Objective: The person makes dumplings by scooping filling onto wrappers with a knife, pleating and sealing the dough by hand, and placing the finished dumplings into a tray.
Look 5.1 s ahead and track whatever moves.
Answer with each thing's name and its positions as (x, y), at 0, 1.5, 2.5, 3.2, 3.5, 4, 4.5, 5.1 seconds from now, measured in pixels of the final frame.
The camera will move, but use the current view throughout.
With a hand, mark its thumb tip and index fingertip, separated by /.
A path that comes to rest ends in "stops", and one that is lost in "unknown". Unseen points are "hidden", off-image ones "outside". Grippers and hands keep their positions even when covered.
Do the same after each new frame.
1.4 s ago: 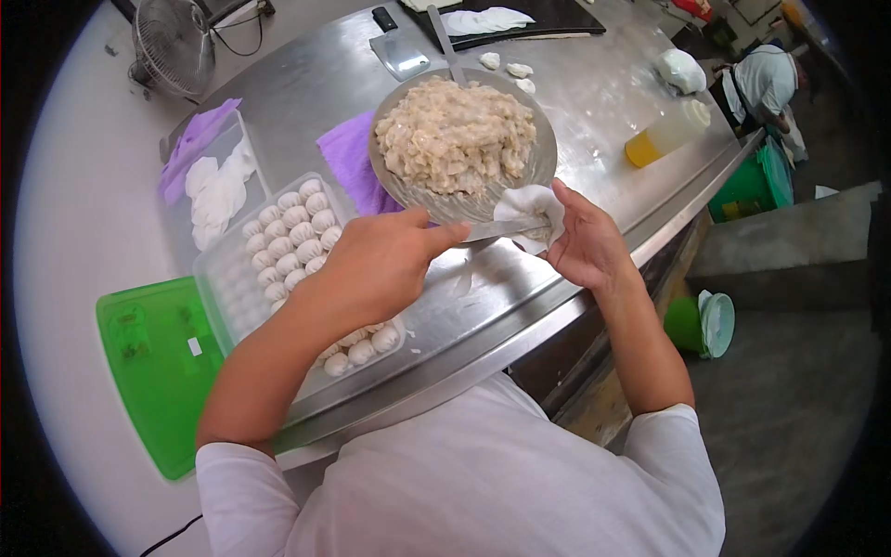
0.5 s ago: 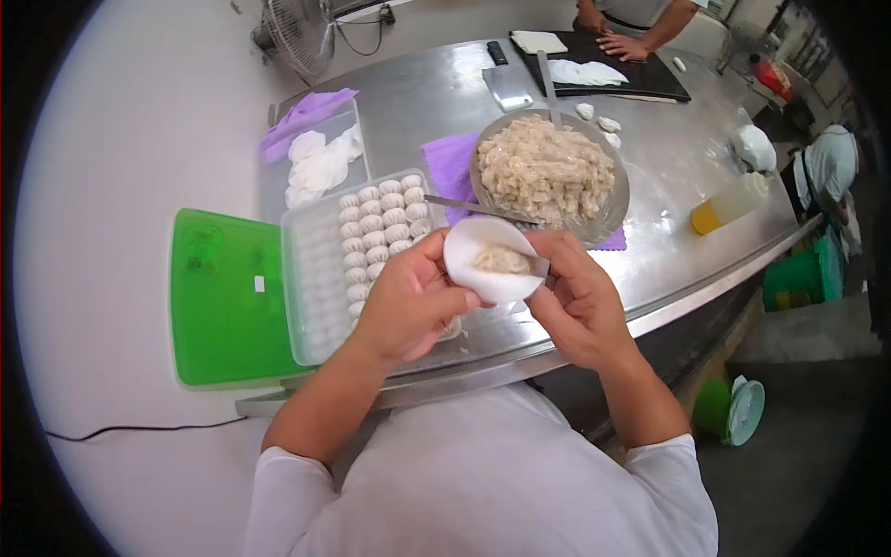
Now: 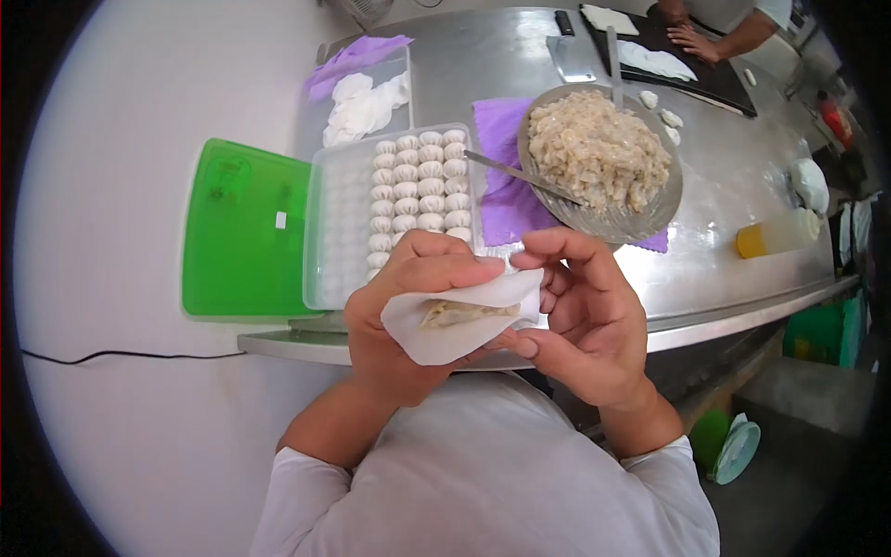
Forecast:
white dumpling wrapper with filling: (459, 315) (293, 462) (290, 482) (336, 411) (366, 350) (346, 259) (335, 241) (342, 291)
left hand: (514, 340)/(497, 276) (282, 490)/(257, 461) (262, 498)/(253, 478) (309, 431)/(295, 409) (331, 356)/(317, 342) (308, 270)/(324, 230) (324, 260)/(315, 221) (334, 303)/(328, 284)
right hand: (521, 340)/(534, 238) (300, 482)/(280, 475) (282, 492)/(265, 492) (323, 427)/(312, 422) (352, 351)/(345, 338) (347, 265)/(358, 257) (340, 235)/(369, 230) (381, 276)/(348, 229)

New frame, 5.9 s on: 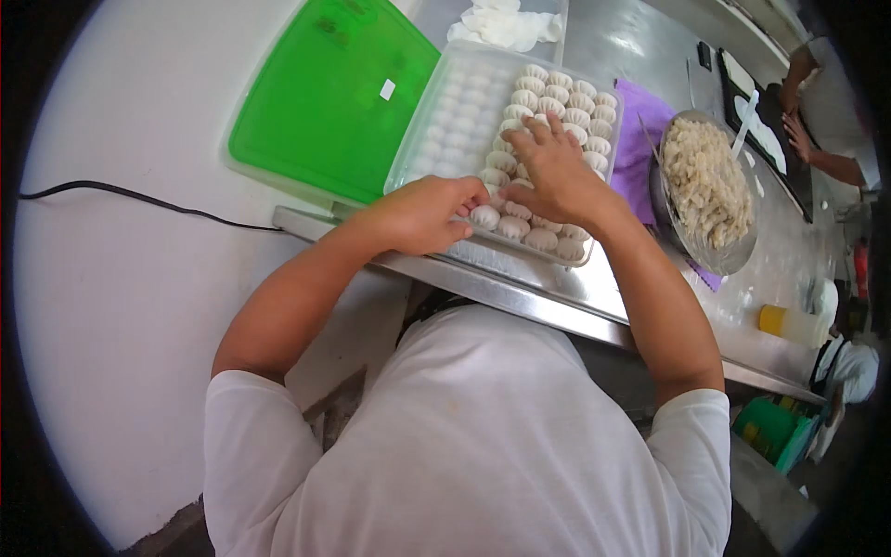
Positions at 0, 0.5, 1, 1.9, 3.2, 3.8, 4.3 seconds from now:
pile of white dough wrappers: (504, 25) (504, 25) (504, 25) (515, 18) (559, 163) (550, 177) (553, 178)
left hand: (464, 230)/(481, 203) (471, 186)/(482, 145) (499, 105)/(492, 85) (495, 10)/(488, 9) (549, 197)/(549, 185) (493, 119)/(485, 110) (519, 129)/(510, 121)
right hand: (512, 188)/(513, 132) (610, 207)/(627, 184) (601, 218)/(610, 206) (629, 230)/(632, 224) (653, 211)/(656, 196) (545, 146)/(541, 134) (546, 131)/(543, 126)

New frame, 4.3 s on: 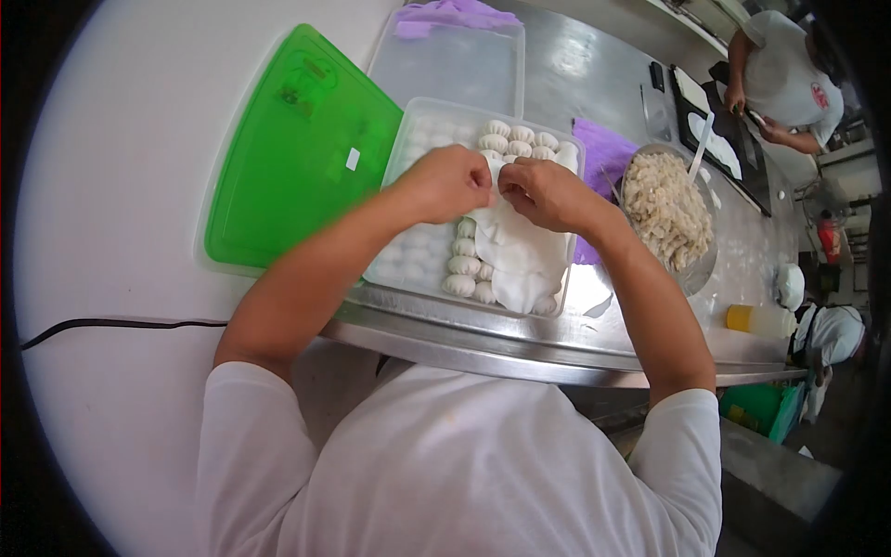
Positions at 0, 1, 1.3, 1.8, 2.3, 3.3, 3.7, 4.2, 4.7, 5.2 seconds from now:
white dumpling wrapper with filling: hidden hidden hidden hidden hidden (501, 178) (518, 221) (512, 215) (545, 237) (660, 265)
thin round dough wrapper: hidden hidden hidden hidden hidden (501, 178) (516, 218) (510, 214) (539, 232) (552, 202)
left hand: (489, 201)/(479, 190) (445, 178)/(437, 157) (516, 214)/(501, 198) (513, 206)/(502, 201) (496, 187)/(500, 183) (476, 150)/(469, 143) (497, 182)/(509, 182) (502, 212)/(516, 202) (523, 216)/(543, 203) (553, 182)/(560, 173)
right hand: (515, 197)/(512, 193) (518, 186)/(529, 179) (566, 202)/(574, 200) (583, 228)/(585, 227) (573, 232)/(576, 231) (493, 192)/(493, 153) (533, 187)/(521, 188) (514, 216)/(532, 216) (568, 206)/(540, 207) (680, 252)/(656, 234)

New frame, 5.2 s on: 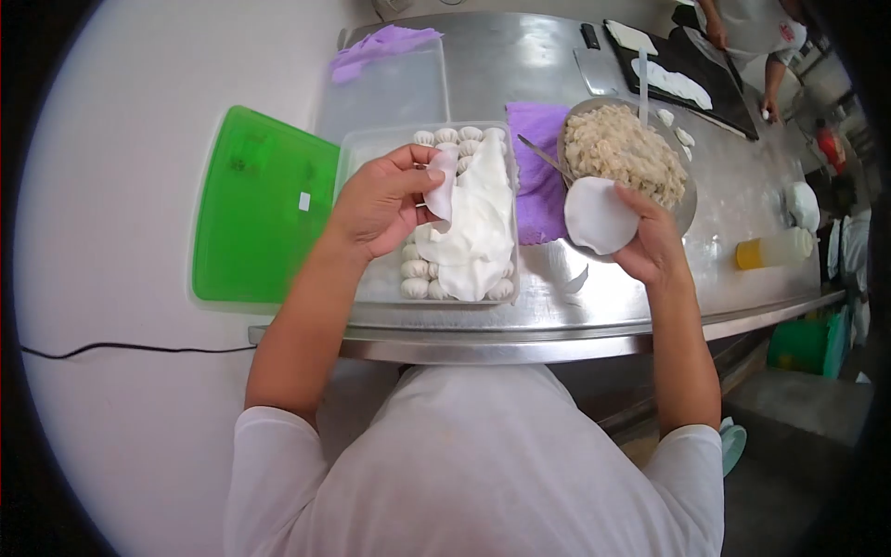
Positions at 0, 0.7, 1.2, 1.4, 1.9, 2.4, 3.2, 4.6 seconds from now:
metal filling knife: (548, 160) (592, 188) (616, 205) (625, 211) (635, 221) (643, 215) (652, 238) (605, 173)
white dumpling wrapper with filling: (601, 214) (679, 280) (680, 278) (677, 277) (672, 266) (665, 262) (670, 255) (658, 226)
left hand: (430, 167)/(445, 157) (581, 187)/(589, 186) (611, 196)/(625, 197) (598, 203)/(614, 205) (610, 215)/(624, 217) (607, 211)/(617, 208) (607, 236)/(631, 236) (554, 178)/(570, 168)
right hand: (616, 192)/(590, 184) (706, 271)/(685, 259) (710, 265)/(689, 256) (705, 260)/(685, 255) (698, 248)/(678, 239) (687, 246)/(668, 239) (697, 242)/(677, 230) (686, 210)/(660, 198)

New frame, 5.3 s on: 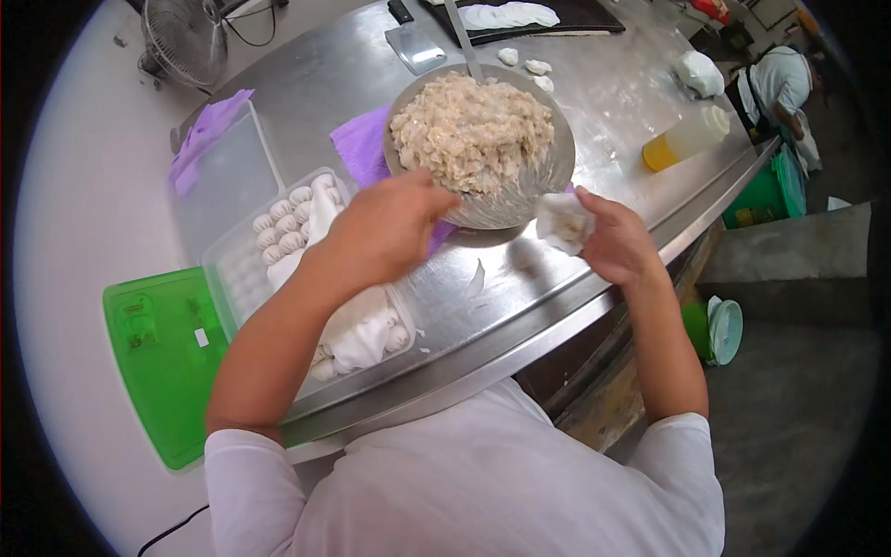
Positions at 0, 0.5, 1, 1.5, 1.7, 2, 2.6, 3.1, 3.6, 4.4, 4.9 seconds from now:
metal filling knife: (445, 194) (459, 196) (503, 239) (493, 235) (488, 237) (449, 227) (401, 165) stops
white dumpling wrapper with filling: (564, 223) (569, 235) (549, 232) (544, 237) (547, 238) (544, 237) (464, 237) (426, 377) (371, 448) outside outside
left hand: (425, 218)/(453, 205) (429, 223)/(439, 216) (451, 260)/(474, 247) (455, 257)/(476, 243) (438, 259)/(465, 237) (418, 242)/(445, 225) (419, 230)/(440, 221) (485, 409)/(452, 337) (426, 466)/(382, 417) outside outside
right hand: (580, 188)/(554, 192) (584, 201)/(564, 207) (566, 200)/(539, 206) (557, 202)/(538, 208) (563, 202)/(537, 211) (561, 198)/(534, 210) (473, 298)/(475, 211) (487, 394)/(475, 298) (440, 434)/(430, 397) outside outside

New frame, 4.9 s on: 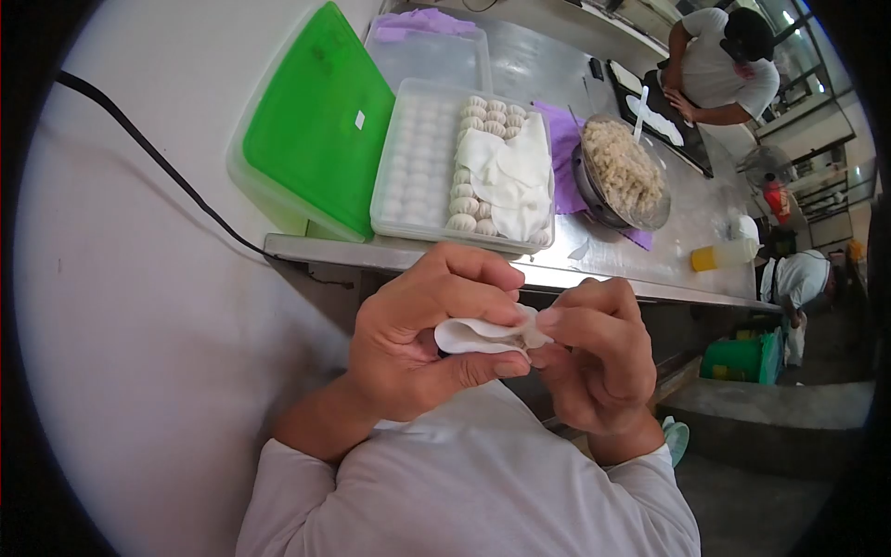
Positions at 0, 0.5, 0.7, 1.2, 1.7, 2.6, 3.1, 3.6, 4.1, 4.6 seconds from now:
white dumpling wrapper with filling: (490, 334) (486, 333) (512, 327) (616, 257) (656, 224) (624, 114) (568, 106) (553, 111) (544, 103) (512, 50)
left hand: (519, 386)/(509, 319) (511, 373)/(499, 321) (520, 362)/(514, 308) (623, 274)/(611, 231) (655, 225)/(647, 198) (612, 79)/(617, 101) (568, 106)/(567, 88) (555, 106)/(553, 94) (555, 106)/(552, 92) (524, 48)/(517, 40)
right hand: (523, 349)/(528, 324) (517, 342)/(522, 320) (531, 332)/(545, 308) (623, 264)/(636, 249) (656, 228)/(665, 215) (631, 120)/(639, 103) (580, 103)/(576, 117) (576, 107)/(565, 131) (560, 92)/(555, 119) (535, 35)/(514, 57)

